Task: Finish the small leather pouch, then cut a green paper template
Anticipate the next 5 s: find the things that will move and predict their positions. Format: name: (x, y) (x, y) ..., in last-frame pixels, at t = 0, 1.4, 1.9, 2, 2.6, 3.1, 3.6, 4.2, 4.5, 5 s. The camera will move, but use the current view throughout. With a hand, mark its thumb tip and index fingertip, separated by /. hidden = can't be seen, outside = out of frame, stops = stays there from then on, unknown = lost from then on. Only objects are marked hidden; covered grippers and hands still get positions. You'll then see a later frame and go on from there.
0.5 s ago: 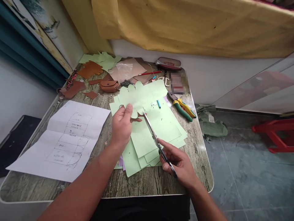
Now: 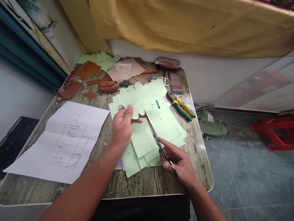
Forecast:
left hand: (133, 104)/(135, 112) (137, 106)/(138, 113) (137, 106)/(138, 113) (137, 106)/(138, 113) (133, 103)/(133, 112) (134, 104)/(133, 112) (128, 101)/(131, 105) (131, 102)/(132, 107) (130, 102)/(130, 112) (131, 103)/(131, 112)
right hand: (161, 164)/(158, 139) (162, 160)/(157, 137) (162, 160)/(156, 137) (162, 160)/(156, 137) (162, 162)/(157, 138) (162, 163)/(157, 139) (160, 165)/(157, 141) (157, 167)/(154, 141) (157, 167)/(154, 142) (156, 168)/(152, 143)

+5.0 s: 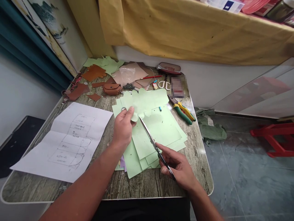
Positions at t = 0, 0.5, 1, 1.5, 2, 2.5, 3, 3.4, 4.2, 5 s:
scalloped green paper template: (145, 101) (148, 104) (148, 102) (149, 101) (149, 100) (149, 98) (147, 98) (148, 98) (140, 95) (142, 95)
left hand: (135, 106)/(134, 114) (137, 107)/(137, 115) (141, 108)/(141, 117) (142, 109)/(141, 118) (144, 110)/(142, 119) (142, 109)/(141, 118) (141, 109)/(139, 119) (142, 109)/(140, 119) (136, 105)/(135, 117) (139, 107)/(137, 118)

